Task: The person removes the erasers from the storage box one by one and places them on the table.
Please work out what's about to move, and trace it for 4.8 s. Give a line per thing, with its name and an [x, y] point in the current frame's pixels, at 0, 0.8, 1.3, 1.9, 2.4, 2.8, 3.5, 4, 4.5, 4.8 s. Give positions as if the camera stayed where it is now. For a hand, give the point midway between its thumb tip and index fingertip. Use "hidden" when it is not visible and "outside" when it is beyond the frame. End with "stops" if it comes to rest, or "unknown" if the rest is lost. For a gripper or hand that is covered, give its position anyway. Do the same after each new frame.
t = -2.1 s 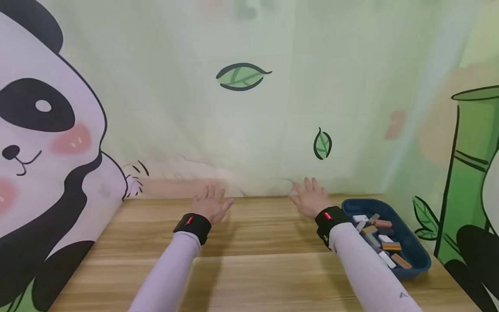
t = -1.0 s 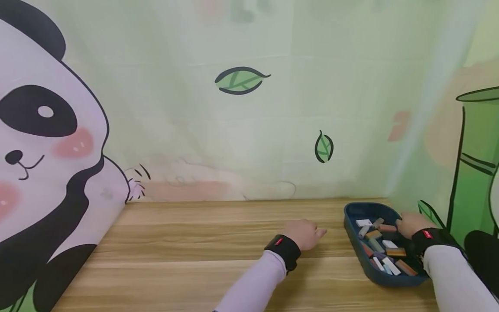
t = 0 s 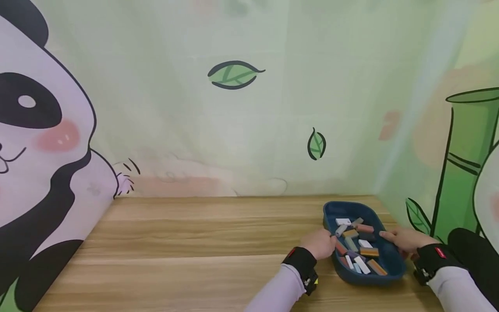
blue plastic storage box: [363, 242] [322, 242] [289, 244] [258, 247] [246, 248] stops
left hand: [326, 237] [284, 235] [255, 237] [227, 242] [216, 245] [216, 245] [216, 243] [214, 234] stops
right hand: [366, 231] [334, 235] [306, 236] [275, 236] [259, 233] [258, 234] [264, 240] [269, 231] [252, 233] [234, 253]

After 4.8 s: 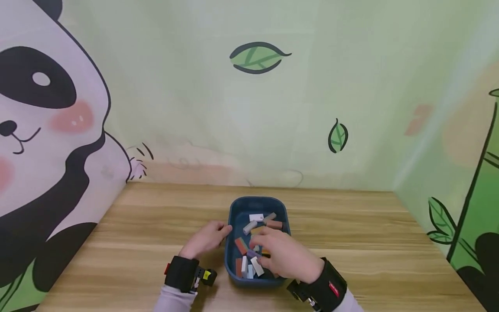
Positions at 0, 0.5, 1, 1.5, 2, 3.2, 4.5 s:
right hand: [251, 246] [250, 235] [241, 221] [243, 225] [246, 226] [319, 196] unknown

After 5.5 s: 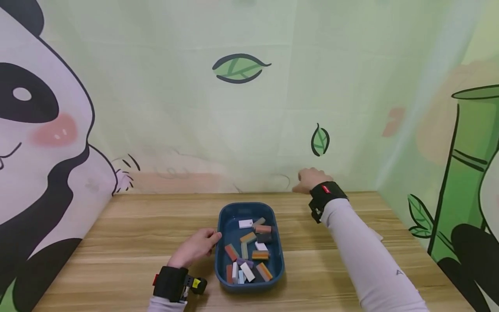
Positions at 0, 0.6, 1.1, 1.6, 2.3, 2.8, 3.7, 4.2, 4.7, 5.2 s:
white eraser with a small dark mark: [246, 224] [246, 224] [246, 224] hidden hidden hidden [309, 205] [341, 216] [340, 233] [339, 233]
right hand: [292, 184] [240, 196] [234, 214] [238, 220] [238, 225] [236, 225] [299, 203] [331, 213] [331, 230] [331, 231]

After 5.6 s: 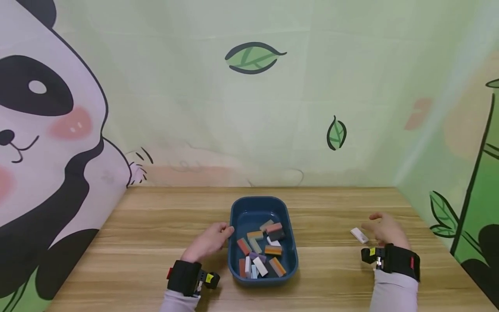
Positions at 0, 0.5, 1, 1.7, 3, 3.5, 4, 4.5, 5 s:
right hand: [354, 215] [344, 198] [315, 196] [259, 223] [262, 244] [262, 235] [307, 192] [342, 203] [354, 217]

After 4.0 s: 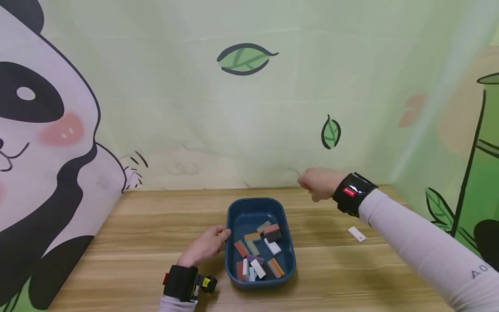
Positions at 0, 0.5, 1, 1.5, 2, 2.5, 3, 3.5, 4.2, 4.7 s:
right hand: [303, 192] [339, 202] [350, 216] [349, 217] [343, 210] [309, 191] [266, 194] [237, 226] [246, 242] [250, 248]

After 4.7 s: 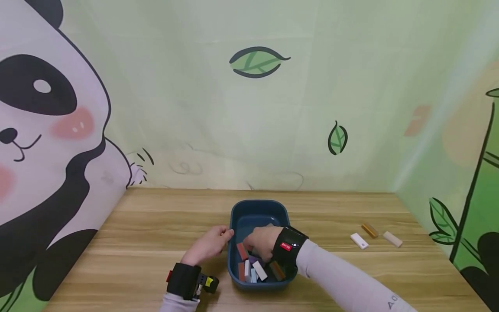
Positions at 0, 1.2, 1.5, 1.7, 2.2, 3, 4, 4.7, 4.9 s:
right hand: [253, 250] [288, 204] [311, 202] [318, 205] [325, 208] [319, 211] [247, 221] [242, 235] [243, 237]

